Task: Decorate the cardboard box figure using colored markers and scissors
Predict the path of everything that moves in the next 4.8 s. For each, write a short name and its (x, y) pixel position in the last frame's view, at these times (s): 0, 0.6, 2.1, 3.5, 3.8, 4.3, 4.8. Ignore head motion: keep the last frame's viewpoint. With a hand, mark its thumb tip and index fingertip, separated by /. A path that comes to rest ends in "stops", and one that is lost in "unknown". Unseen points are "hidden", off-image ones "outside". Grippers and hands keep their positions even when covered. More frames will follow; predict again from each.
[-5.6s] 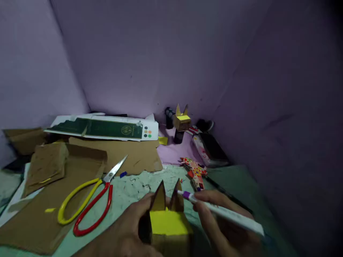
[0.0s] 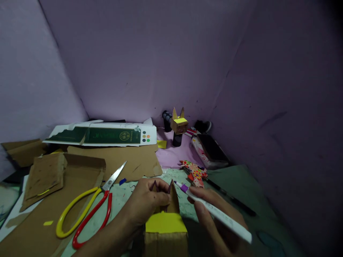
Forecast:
white marker with purple tip: (212, 210) (209, 213) (217, 201) (210, 190) (209, 190) stops
left hand: (173, 198)/(172, 196) (177, 199)/(182, 192) (179, 201)/(183, 193) (175, 203)/(181, 195) (178, 203)/(184, 196) (176, 200)/(180, 194) (178, 200)/(179, 194)
right hand: (197, 204)/(189, 192) (194, 207)/(185, 193) (203, 196)/(195, 191) (196, 187)/(190, 188) (195, 187)/(189, 185) (195, 188)/(188, 189) (196, 190)/(192, 196)

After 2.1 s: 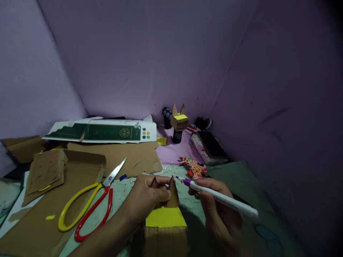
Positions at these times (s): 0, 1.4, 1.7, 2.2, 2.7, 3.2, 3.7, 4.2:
white marker with purple tip: (217, 196) (210, 185) (209, 185) (208, 186) (209, 188) (207, 190) stops
left hand: (179, 195)/(183, 188) (175, 198)/(181, 191) (178, 198)/(184, 191) (176, 195)/(180, 189) (178, 195)/(179, 189) (177, 195)/(177, 188) (177, 195)/(178, 191) (176, 196)/(177, 191)
right hand: (203, 191)/(195, 186) (196, 183)/(190, 183) (195, 182)/(189, 180) (195, 183)/(188, 184) (196, 185)/(191, 190) (195, 187)/(191, 195) (194, 190)/(192, 202) (194, 189)/(190, 201)

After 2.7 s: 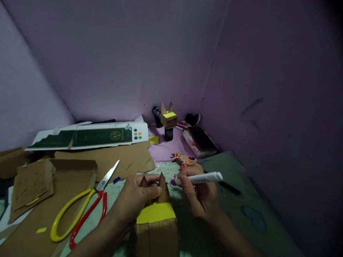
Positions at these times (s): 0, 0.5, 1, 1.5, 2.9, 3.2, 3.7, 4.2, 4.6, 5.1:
white marker with purple tip: (195, 179) (194, 181) (193, 183) (193, 183) (192, 183) (195, 183) (200, 179) (199, 181) (197, 182) (202, 186)
right hand: (184, 179)/(179, 184) (183, 181)/(179, 188) (182, 183)/(180, 195) (182, 182)/(179, 194) (182, 183)/(181, 197) (182, 182)/(182, 196) (188, 176)/(186, 173) unknown

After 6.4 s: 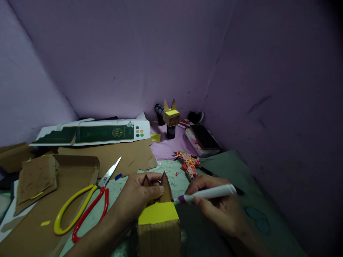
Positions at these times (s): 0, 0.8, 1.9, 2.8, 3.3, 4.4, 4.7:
white marker with purple tip: (204, 195) (206, 188) (206, 192) (204, 196) (205, 194) (206, 192) (204, 191)
right hand: (194, 194)/(189, 201) (193, 187)/(190, 187) (193, 192)/(188, 192) (193, 196)/(187, 201) (194, 196)/(187, 199) (193, 191)/(188, 193) (191, 191)/(186, 189)

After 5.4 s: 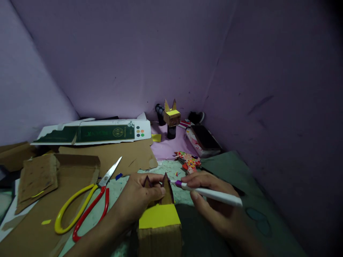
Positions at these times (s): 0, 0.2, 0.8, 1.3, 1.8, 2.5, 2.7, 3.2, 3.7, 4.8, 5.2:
white marker with purple tip: (206, 193) (205, 191) (206, 193) (207, 189) (211, 189) (203, 195) (206, 190) (211, 194) (209, 201) (207, 203) (206, 204)
right hand: (191, 192)/(187, 190) (192, 190)/(186, 188) (192, 190)/(187, 190) (193, 187)/(188, 185) (194, 187)/(191, 183) (191, 192)/(185, 189) (192, 188)/(188, 184) (194, 190)/(189, 185) (197, 195)/(190, 194) (192, 196)/(184, 194) (192, 198)/(184, 196)

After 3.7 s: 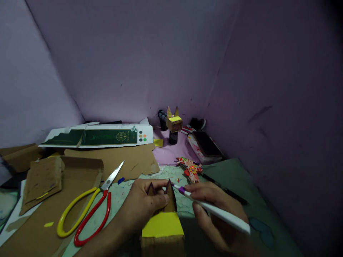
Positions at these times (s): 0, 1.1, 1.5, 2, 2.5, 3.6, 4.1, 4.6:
cardboard box figure with pointed ears and yellow top: (163, 233) (163, 234) (163, 234) (163, 234) (164, 235) (162, 234) (162, 231) (163, 225)
white marker with purple tip: (211, 208) (209, 209) (208, 211) (212, 195) (205, 185) (212, 195) (212, 193) (189, 193)
left hand: (172, 200)/(177, 195) (174, 201)/(181, 195) (173, 201)/(179, 197) (174, 201)/(180, 190) (173, 202)/(181, 195) (155, 211)/(167, 185) (146, 214)/(163, 186) (155, 196)/(164, 181)
right hand: (199, 202)/(192, 200) (194, 202)/(187, 200) (194, 204)/(187, 202) (196, 194)/(193, 186) (195, 179)/(191, 183) (195, 190)/(194, 192) (195, 190)/(193, 189) (177, 189)/(174, 187)

